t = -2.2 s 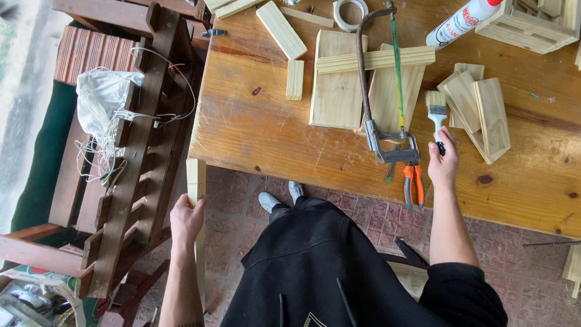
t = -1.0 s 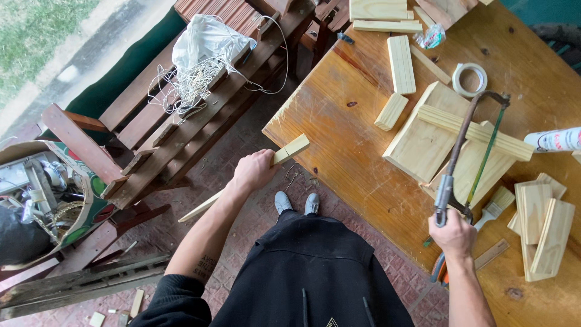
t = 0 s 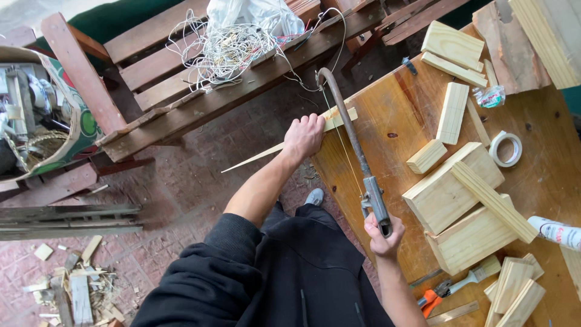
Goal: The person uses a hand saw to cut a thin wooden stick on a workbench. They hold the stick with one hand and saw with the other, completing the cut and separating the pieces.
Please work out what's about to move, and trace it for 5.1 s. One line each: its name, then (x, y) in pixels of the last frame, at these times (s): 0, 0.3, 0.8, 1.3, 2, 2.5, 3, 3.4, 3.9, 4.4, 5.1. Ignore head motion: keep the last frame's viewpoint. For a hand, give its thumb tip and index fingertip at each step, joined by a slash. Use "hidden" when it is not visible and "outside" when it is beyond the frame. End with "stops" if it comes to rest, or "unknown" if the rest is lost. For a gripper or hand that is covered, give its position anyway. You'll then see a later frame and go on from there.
hacksaw: (358, 153) (353, 146) (351, 134) (349, 128) (350, 129) (364, 168) (341, 103) (359, 160) (344, 95) (356, 149) (347, 110)
right hand: (365, 222)/(372, 229) (357, 222)/(368, 227) (356, 204)/(365, 212) (356, 205)/(356, 216) (359, 205)/(362, 215) (377, 251)/(386, 261) (344, 176)/(351, 188) (362, 237)/(366, 246) (349, 175)/(353, 184) (359, 228)/(361, 237) (350, 184)/(354, 192)

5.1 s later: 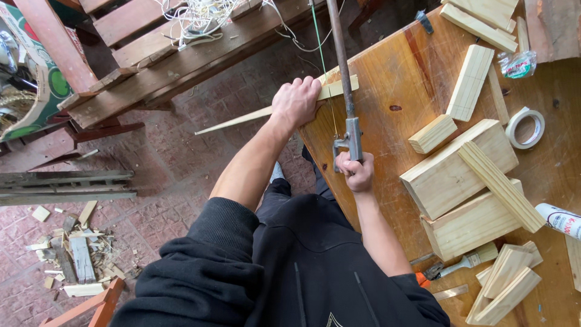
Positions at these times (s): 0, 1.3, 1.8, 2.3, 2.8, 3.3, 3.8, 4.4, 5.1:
hacksaw: (345, 77) (344, 67) (348, 127) (346, 91) (348, 92) (352, 130) stops
left hand: (324, 103)/(312, 89) (326, 106)/(314, 91) (327, 106)/(315, 89) (323, 102)/(314, 87) (323, 95)/(314, 81) (323, 96)/(313, 83) (316, 90)/(314, 84) (315, 90)/(313, 85) (325, 89)/(313, 81)
right hand: (342, 164)/(347, 174) (336, 153)/(340, 165) (341, 214)/(347, 226) (343, 181)/(347, 191) (349, 185)/(353, 196) (355, 216)/(364, 223) (355, 215)/(363, 223) (353, 216)/(360, 224) (361, 209)/(365, 215)

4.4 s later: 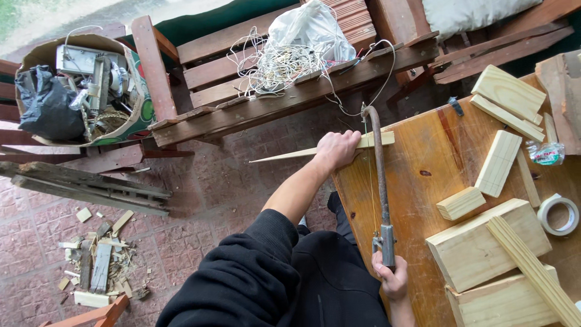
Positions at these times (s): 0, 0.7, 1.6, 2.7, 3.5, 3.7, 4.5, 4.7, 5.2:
hacksaw: (382, 183) (386, 181) (382, 161) (393, 198) (377, 143) (377, 156) (391, 188) (386, 165) (391, 178)
left hand: (354, 147)/(352, 142) (363, 147)/(353, 140) (367, 148)/(354, 142) (363, 151)/(353, 142) (360, 151)/(354, 140) (362, 150)/(355, 139) (360, 147)/(354, 140) stops
right hand: (376, 264)/(382, 275) (384, 256)/(388, 263) (380, 221)/(383, 244) (396, 277)/(408, 297) (375, 208)/(380, 222) (373, 225)/(377, 237) (390, 257)/(392, 275) (384, 230)/(386, 247) (384, 241)/(387, 265)

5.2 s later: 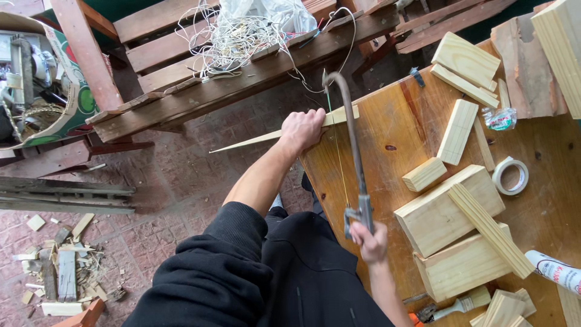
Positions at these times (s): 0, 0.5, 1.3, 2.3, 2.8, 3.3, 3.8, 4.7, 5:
long thin wooden stick: (281, 133) (280, 131) (281, 129) (282, 129) (282, 143) (284, 143) (276, 146) (261, 163) (261, 169)
hacksaw: (357, 156) (354, 131) (357, 165) (351, 157) (351, 184) (357, 196) (364, 206) (373, 179) (356, 174)
left hand: (323, 127)/(318, 118) (327, 127)/(317, 119) (318, 124)/(317, 120) (328, 127)/(319, 117) (317, 135)/(322, 124) (315, 137)/(320, 129) (312, 136)/(326, 118) (310, 175)/(316, 140) (306, 179)/(312, 153)
right hand: (354, 221)/(358, 243) (351, 197)/(355, 219) (353, 235)/(357, 257) (345, 223)/(347, 245) (356, 253)/(360, 274) (367, 260)/(365, 278) (376, 278)/(370, 278) (362, 235)/(374, 250) (346, 225)/(360, 235)

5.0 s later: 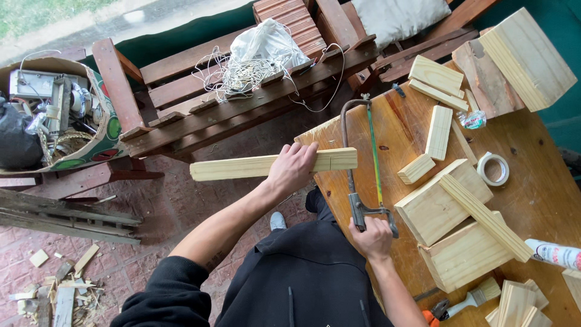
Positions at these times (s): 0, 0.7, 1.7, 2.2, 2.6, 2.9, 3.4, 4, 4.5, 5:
long thin wooden stick: (272, 165) (278, 170) (279, 168) (275, 182) (278, 181) (280, 180) (256, 191) (261, 174) (282, 147) (281, 149)
hacksaw: (354, 165) (350, 165) (350, 165) (350, 165) (350, 165) (350, 165) (350, 165) (343, 165) (365, 149) (345, 139)
left hand: (311, 174)/(315, 148) (321, 188)/(324, 167) (324, 197)/(328, 177) (326, 193)/(322, 179) (324, 188)/(310, 177) (317, 178)/(306, 172) (288, 197)/(283, 176) (295, 175)/(286, 160) (314, 143)/(311, 130) (317, 145)/(312, 133)
right hand: (350, 219)/(363, 228) (334, 185)/(350, 160) (334, 201)/(336, 185) (331, 195)/(336, 179) (336, 183)/(346, 164) (342, 185)/(359, 150) (370, 239)/(369, 222) (343, 232)/(351, 225) (364, 220)/(369, 226) (346, 210)/(352, 215)

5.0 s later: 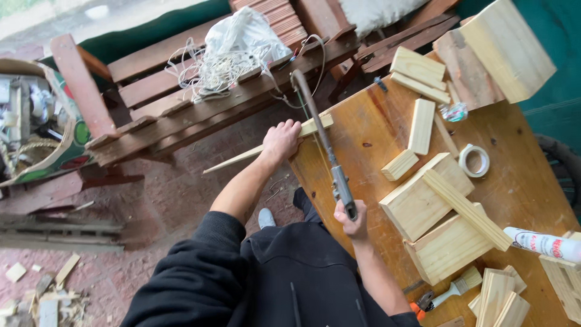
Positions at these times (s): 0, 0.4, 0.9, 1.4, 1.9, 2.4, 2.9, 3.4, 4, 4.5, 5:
hacksaw: (327, 145) (328, 149) (326, 143) (323, 113) (332, 168) (328, 125) (320, 117) (325, 138) (306, 107) (316, 121) (319, 115)
right hand: (333, 211)/(340, 215) (332, 211)/(334, 213) (329, 199)/(331, 221) (325, 165)/(327, 186) (340, 232)/(346, 256) (331, 181)/(335, 207) (327, 177)/(333, 197) (345, 211)/(354, 233) (324, 179)/(337, 192) (345, 196)/(350, 216) (342, 186)/(351, 207)

